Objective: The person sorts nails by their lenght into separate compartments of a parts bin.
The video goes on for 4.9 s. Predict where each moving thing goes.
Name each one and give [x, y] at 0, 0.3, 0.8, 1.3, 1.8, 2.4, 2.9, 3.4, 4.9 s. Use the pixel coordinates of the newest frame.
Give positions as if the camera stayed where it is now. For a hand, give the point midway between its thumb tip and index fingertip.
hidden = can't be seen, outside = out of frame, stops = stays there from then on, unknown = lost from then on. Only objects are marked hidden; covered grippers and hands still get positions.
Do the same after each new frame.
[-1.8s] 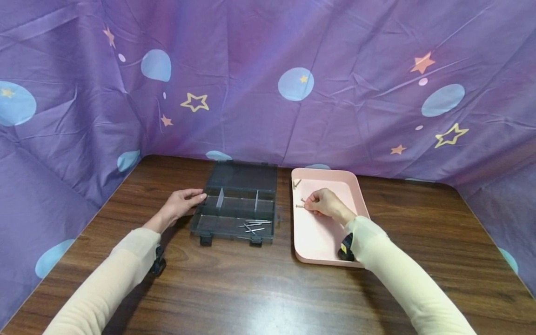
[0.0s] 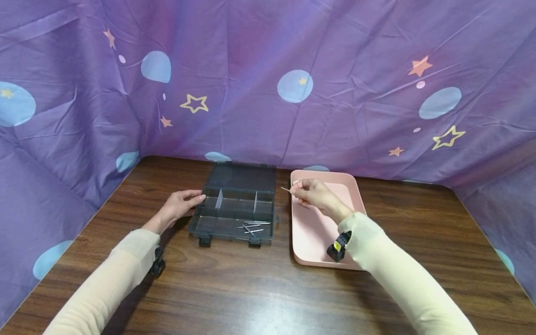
short brass nail: [286, 190] [277, 191] [264, 199] [263, 202] [263, 206] hidden hidden hidden hidden
right hand: [299, 192] [290, 193] [278, 199] [276, 202] [276, 205] [277, 203] [293, 191] [309, 190] [313, 205]

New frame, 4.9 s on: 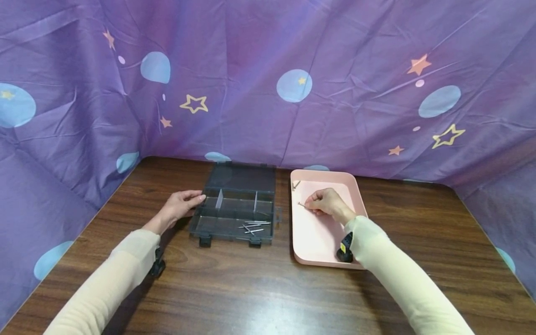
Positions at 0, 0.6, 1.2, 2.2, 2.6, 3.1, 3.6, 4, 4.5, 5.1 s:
short brass nail: [302, 205] [303, 205] [302, 206] [304, 200] [304, 199] [302, 193] [297, 192] [283, 189] [269, 193] [265, 197]
right hand: [313, 205] [313, 206] [314, 207] [314, 203] [315, 202] [313, 197] [306, 192] [295, 192] [281, 195] [278, 199]

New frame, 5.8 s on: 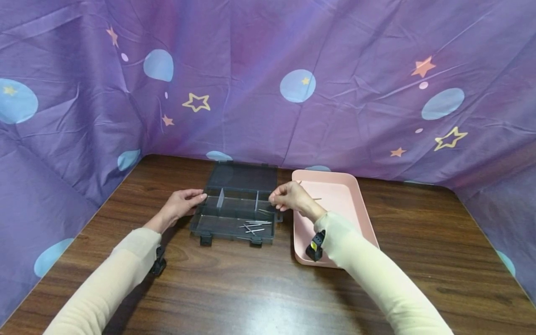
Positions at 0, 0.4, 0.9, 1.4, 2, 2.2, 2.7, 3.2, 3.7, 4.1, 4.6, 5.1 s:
right hand: [279, 200] [285, 195] [304, 183] [319, 184] [323, 189] [324, 191] [326, 196] stops

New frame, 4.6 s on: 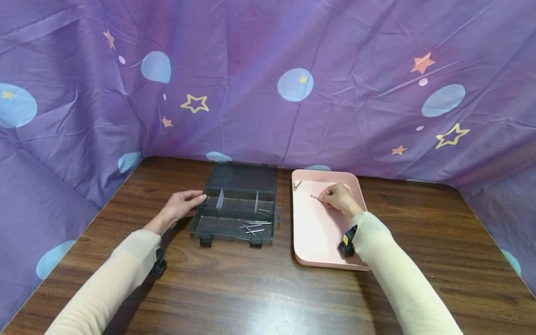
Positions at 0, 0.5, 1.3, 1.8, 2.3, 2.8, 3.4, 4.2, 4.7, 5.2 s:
short brass nail: [316, 197] [317, 194] [317, 191] [308, 185] [289, 184] [274, 191] [265, 198] [264, 206] stops
right hand: [326, 199] [327, 197] [328, 195] [320, 189] [301, 187] [286, 192] [279, 198] [278, 201] [290, 186] [312, 179]

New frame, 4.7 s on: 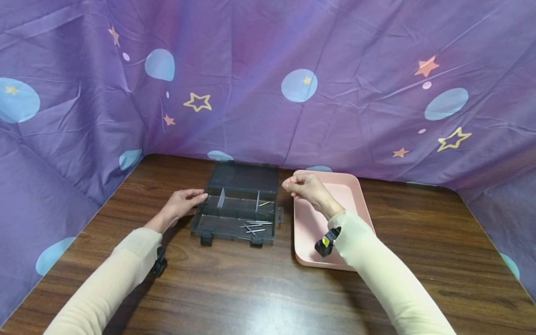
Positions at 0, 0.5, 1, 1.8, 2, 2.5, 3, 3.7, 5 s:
right hand: [291, 186] [313, 180] [312, 184] [310, 184] [309, 182] [308, 183] [308, 184] [308, 186] [313, 189]

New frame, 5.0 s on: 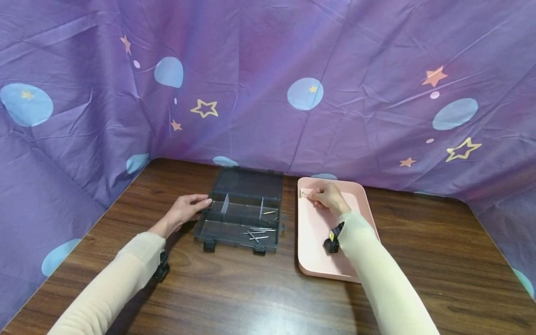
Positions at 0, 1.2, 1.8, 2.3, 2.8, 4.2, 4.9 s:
short brass nail: [305, 195] [296, 185] [276, 198] [270, 205] [272, 217] stops
right hand: [317, 196] [306, 189] [287, 201] [282, 206] [283, 204] [314, 191] [310, 194]

